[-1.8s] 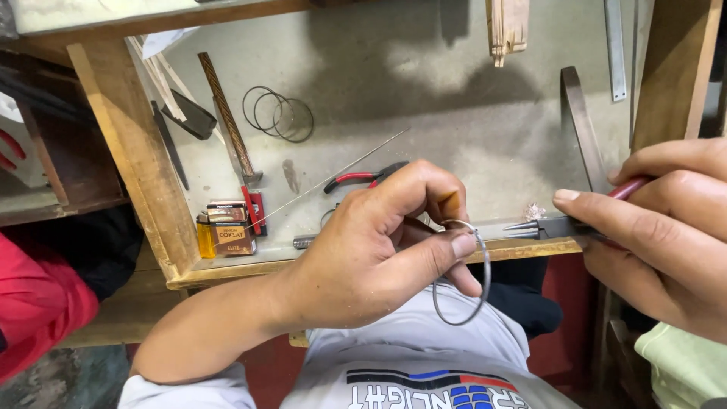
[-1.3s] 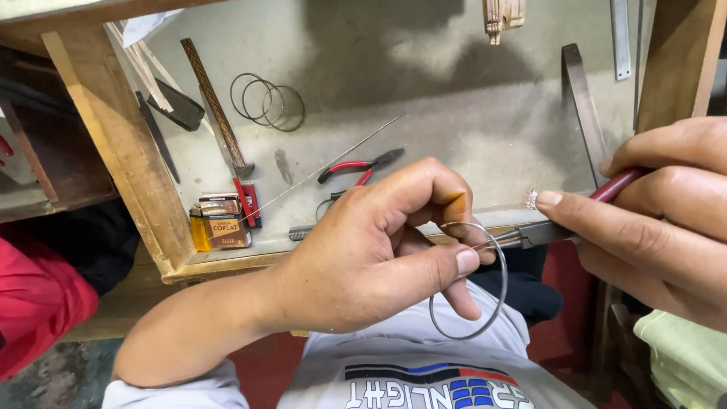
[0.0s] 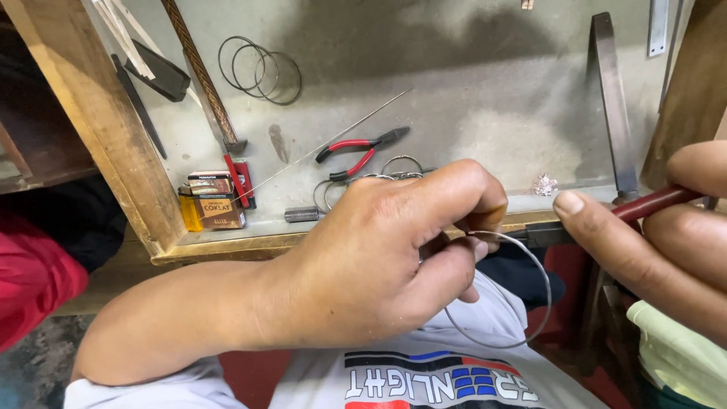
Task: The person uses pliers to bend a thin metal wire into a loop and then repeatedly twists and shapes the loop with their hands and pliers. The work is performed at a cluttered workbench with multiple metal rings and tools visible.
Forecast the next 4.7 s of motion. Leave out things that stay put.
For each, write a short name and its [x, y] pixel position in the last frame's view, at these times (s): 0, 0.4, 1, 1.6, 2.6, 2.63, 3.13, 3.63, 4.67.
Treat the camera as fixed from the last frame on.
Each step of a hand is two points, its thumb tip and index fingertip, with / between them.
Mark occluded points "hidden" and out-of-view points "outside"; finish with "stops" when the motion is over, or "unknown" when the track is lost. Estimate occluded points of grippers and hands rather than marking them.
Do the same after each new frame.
thin metal wire hoop: [495, 290] [490, 291] [462, 294] [526, 247] [506, 194] [506, 195] [508, 196] [467, 278] [493, 283]
round-nose pliers with dark red handles: hidden hidden [614, 227] [608, 230] [596, 244] [596, 244] [611, 250] [598, 228] [602, 235]
left hand: [455, 245]/[478, 241] [485, 249]/[471, 239] [493, 252]/[464, 238] [489, 247]/[477, 242] [490, 264]/[498, 258] [490, 264]/[498, 258] [484, 257]/[503, 248] [489, 244]/[509, 216] [481, 241]/[486, 230]

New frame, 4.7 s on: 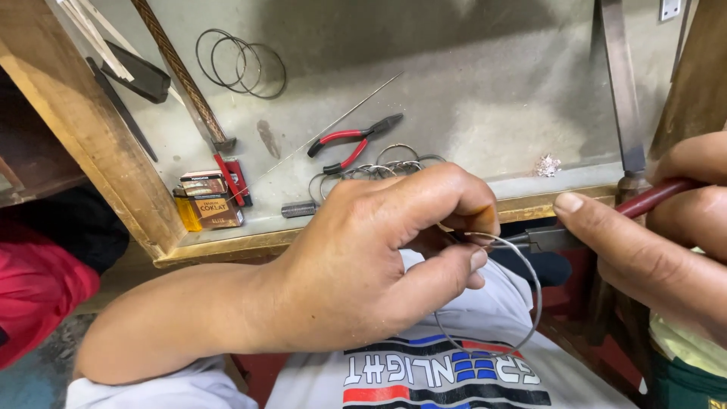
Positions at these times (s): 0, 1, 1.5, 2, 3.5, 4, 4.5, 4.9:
thin metal wire hoop: [486, 295] [490, 288] [488, 288] [477, 293] [476, 284] [514, 251] [489, 261] [455, 279]
round-nose pliers with dark red handles: [608, 227] [607, 222] hidden hidden [661, 227] [581, 251] [572, 277] [553, 282]
left hand: [472, 248]/[477, 238] [459, 240]/[475, 228] [461, 240]/[471, 229] [484, 253]/[468, 238] [470, 234]/[473, 227] [480, 298]/[505, 273] [483, 312]/[486, 292] [466, 301]/[479, 281]
right hand: [618, 294]/[584, 251] [600, 176]/[546, 144] unknown

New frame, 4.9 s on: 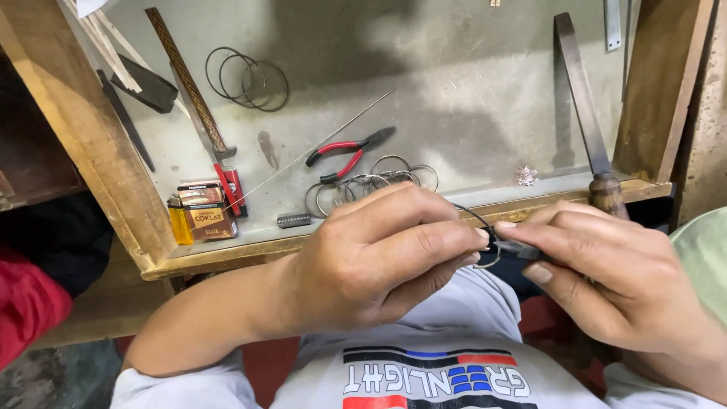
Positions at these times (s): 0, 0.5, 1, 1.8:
thin metal wire hoop: [459, 235] [460, 231] [467, 226] [479, 209]
round-nose pliers with dark red handles: [543, 254] [541, 259] [554, 261] [594, 236]
left hand: [470, 256]/[481, 233] [473, 249]/[483, 229] [467, 253]/[485, 241] [474, 243]/[471, 220]
right hand: [526, 264]/[502, 224] [530, 270]/[503, 227] [543, 274]/[510, 233] [571, 245]/[547, 204]

